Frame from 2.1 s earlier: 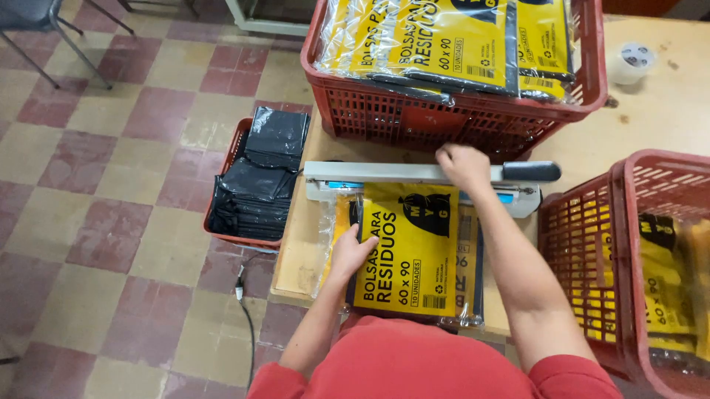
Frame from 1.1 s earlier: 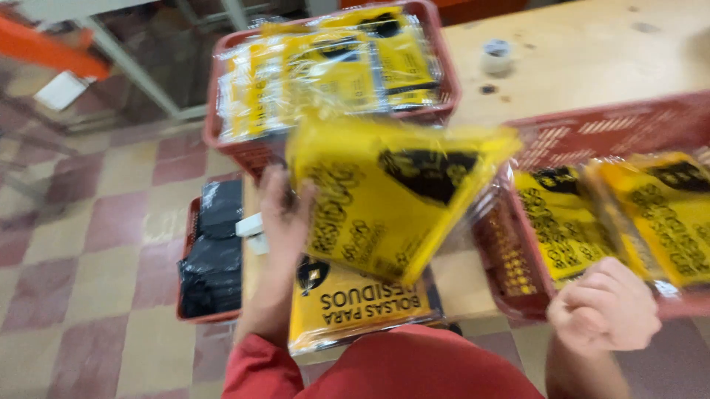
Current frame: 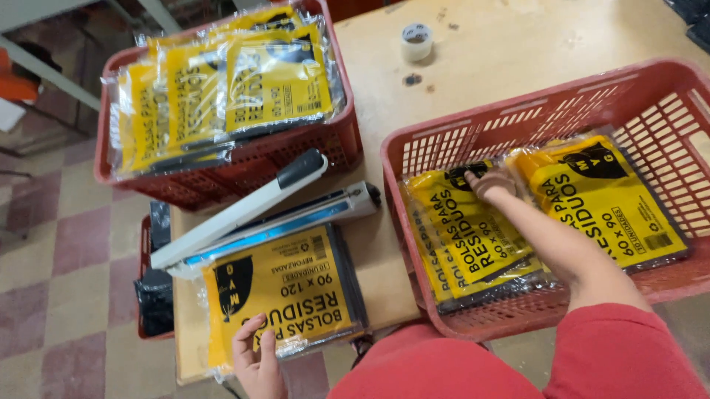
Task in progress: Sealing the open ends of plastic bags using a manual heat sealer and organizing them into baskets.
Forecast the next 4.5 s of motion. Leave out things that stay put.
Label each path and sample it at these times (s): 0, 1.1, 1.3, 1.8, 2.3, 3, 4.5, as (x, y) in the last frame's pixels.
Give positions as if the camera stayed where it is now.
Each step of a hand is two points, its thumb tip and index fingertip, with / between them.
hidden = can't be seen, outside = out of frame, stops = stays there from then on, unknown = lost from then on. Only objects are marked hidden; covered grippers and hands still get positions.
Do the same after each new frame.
white heat sealer lever with black grip: (240, 212) (240, 212) (240, 212) (240, 212) (240, 212) (240, 212) (250, 233)
yellow 60x90 trash bag pack: (472, 229) (455, 261) (311, 332) (266, 307) (271, 300) (263, 299) (268, 289)
left hand: (269, 330)/(261, 318) (285, 353)/(260, 291) (259, 349)/(237, 293) (220, 278)/(224, 276) (215, 264)/(220, 263) (212, 262)/(220, 261) (238, 283)/(238, 288)
right hand: (462, 174)/(493, 173) (483, 307)/(492, 285) (392, 303)/(408, 286) (292, 244)/(297, 239) (301, 225)/(304, 224) (272, 226)/(276, 226) (244, 221)/(273, 213)

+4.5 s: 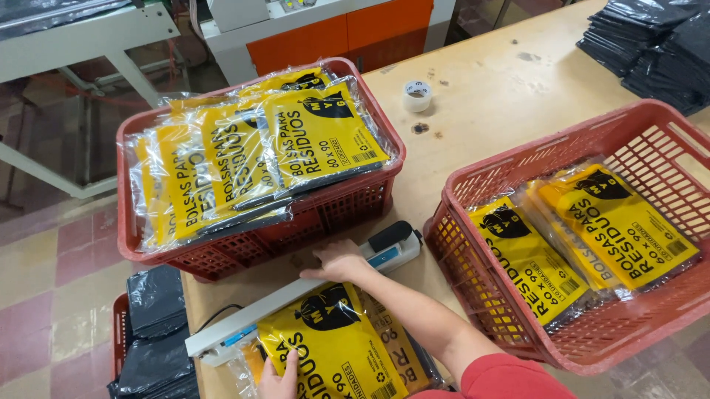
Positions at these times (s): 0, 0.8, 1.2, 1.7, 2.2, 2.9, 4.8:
white heat sealer lever with black grip: (302, 288) (311, 270) (313, 264) (315, 254) stops
yellow 60x90 trash bag pack: (333, 349) (335, 348) (343, 349) (365, 363) (285, 139) (303, 123) (303, 123)
yellow 60x90 trash bag pack: (527, 260) (527, 260) (527, 260) (527, 260) (527, 260) (499, 226) outside
left hand: (295, 349)/(289, 355) (302, 364)/(292, 371) (308, 379)/(303, 397) (326, 392)/(322, 389) (240, 151)/(233, 153) (419, 367)/(415, 357) outside
right hand: (300, 275)/(322, 262) (296, 260)/(308, 253) (279, 311)/(280, 296) (355, 390)/(385, 368) outside (466, 210)/(446, 191) unknown

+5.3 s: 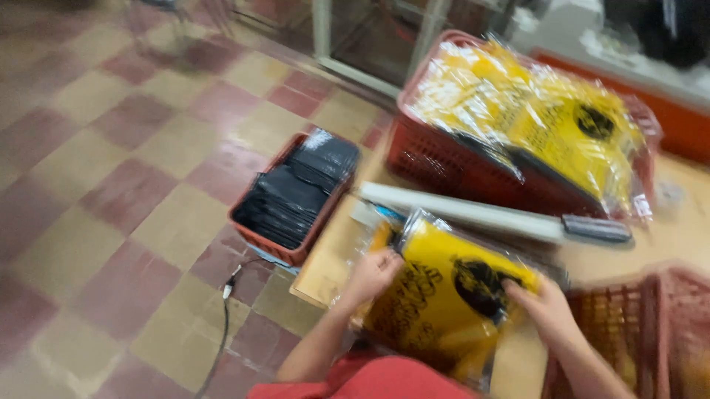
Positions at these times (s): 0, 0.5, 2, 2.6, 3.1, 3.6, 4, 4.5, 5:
white heat sealer lever with black grip: (494, 216) (494, 216) (468, 234) (467, 233) (468, 231) (491, 224) stops
yellow 60x90 trash bag pack: (449, 294) (426, 300) (425, 300) (430, 295) (431, 296) (434, 299) (464, 316) (533, 57) (483, 123)
yellow 60x90 trash bag pack: hidden outside outside outside outside outside outside outside (609, 397)
left hand: (401, 261)/(390, 273) (399, 235)/(396, 238) (399, 249)/(395, 261) (420, 265)/(400, 265) (413, 282)/(395, 275) (404, 284)/(402, 288) (424, 292)/(427, 283) (519, 58)/(501, 20) (559, 193)/(566, 172)
right hand: (509, 289)/(508, 279) (499, 267)/(499, 267) (461, 217)/(472, 225) (458, 220)/(472, 223) (462, 218)/(472, 223) (457, 230)/(458, 221) (494, 303)/(508, 301) outside outside

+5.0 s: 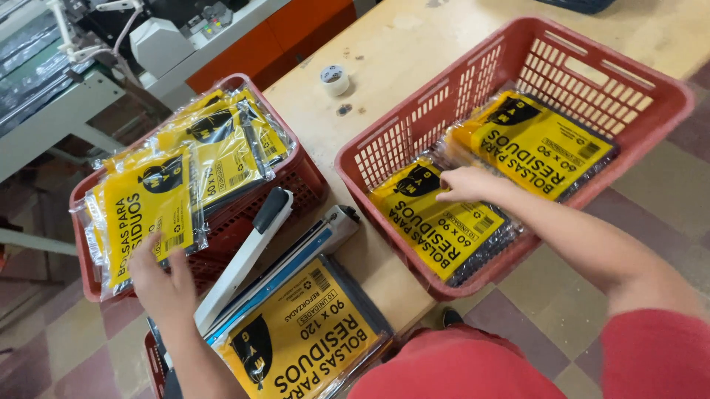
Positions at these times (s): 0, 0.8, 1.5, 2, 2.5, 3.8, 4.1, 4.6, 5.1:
white heat sealer lever with black grip: (238, 266) (238, 266) (238, 266) (238, 266) (233, 264) (262, 272) (262, 272) (242, 272) (228, 268)
yellow 60x90 trash bag pack: (440, 218) (427, 177) (333, 333) (317, 316) (313, 319) (315, 328) (312, 329) (306, 325) (293, 333)
left hand: (180, 250)/(164, 236) (332, 345)/(328, 336) (255, 369)/(240, 356) (227, 329)/(236, 330) (226, 329)/(237, 329) (263, 348)/(266, 362) (256, 351)/(260, 353) (265, 350)/(263, 349) (254, 378)/(248, 384)
right hand: (436, 202)/(442, 187) (411, 155)/(413, 145) (317, 293)/(315, 276) (295, 251)/(301, 249) (225, 270)/(236, 267) (240, 277)/(261, 257) (240, 277)/(261, 258) (225, 270)/(232, 264) (270, 275)/(265, 266)

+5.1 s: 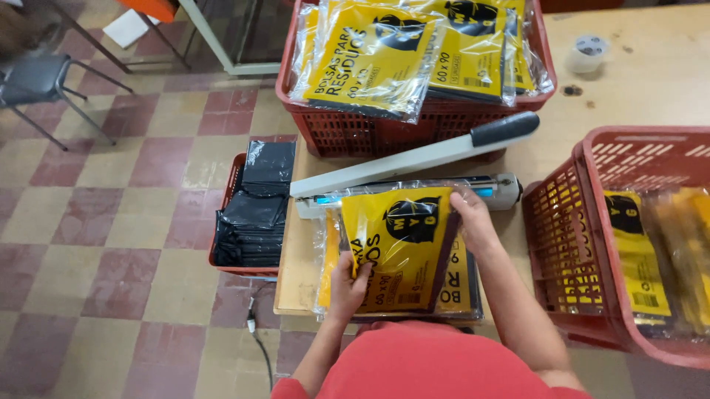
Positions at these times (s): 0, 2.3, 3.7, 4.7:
yellow 60x90 trash bag pack: (399, 250) (386, 215) (371, 220) (341, 20)
left hand: (368, 261)/(362, 262) (329, 348)/(326, 313) (278, 287)/(280, 283) (257, 300)/(257, 300)
right hand: (450, 193)/(443, 181) (424, 222)/(421, 200) (400, 233)/(394, 217) outside

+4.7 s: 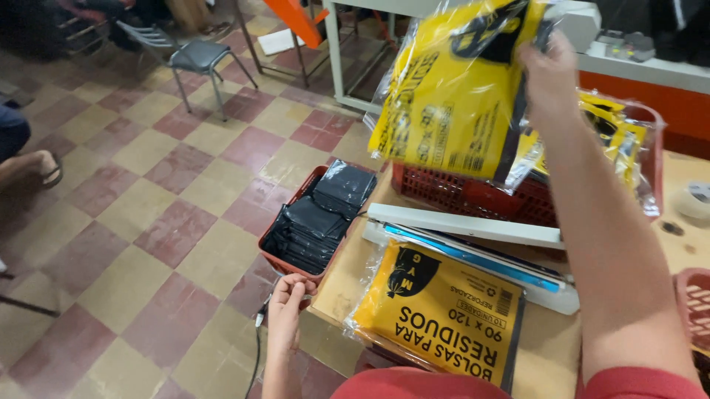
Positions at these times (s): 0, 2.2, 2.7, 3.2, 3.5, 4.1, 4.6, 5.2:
white heat sealer lever with black grip: (488, 231) (488, 231) (488, 231) (488, 231) (488, 231) (488, 231) (487, 225) (469, 239)
yellow 60x90 trash bag pack: (466, 89) (473, 132) stops
yellow 60x90 trash bag pack: hidden hidden (461, 316) (428, 312) (424, 313) (434, 307) stops
left hand: (301, 281)/(302, 281) (539, 376)/(541, 327) (407, 315)/(410, 291) (389, 303)/(384, 302) (397, 254)/(392, 259) (401, 244)/(402, 248) (404, 242)/(404, 248) (401, 246)/(401, 258)

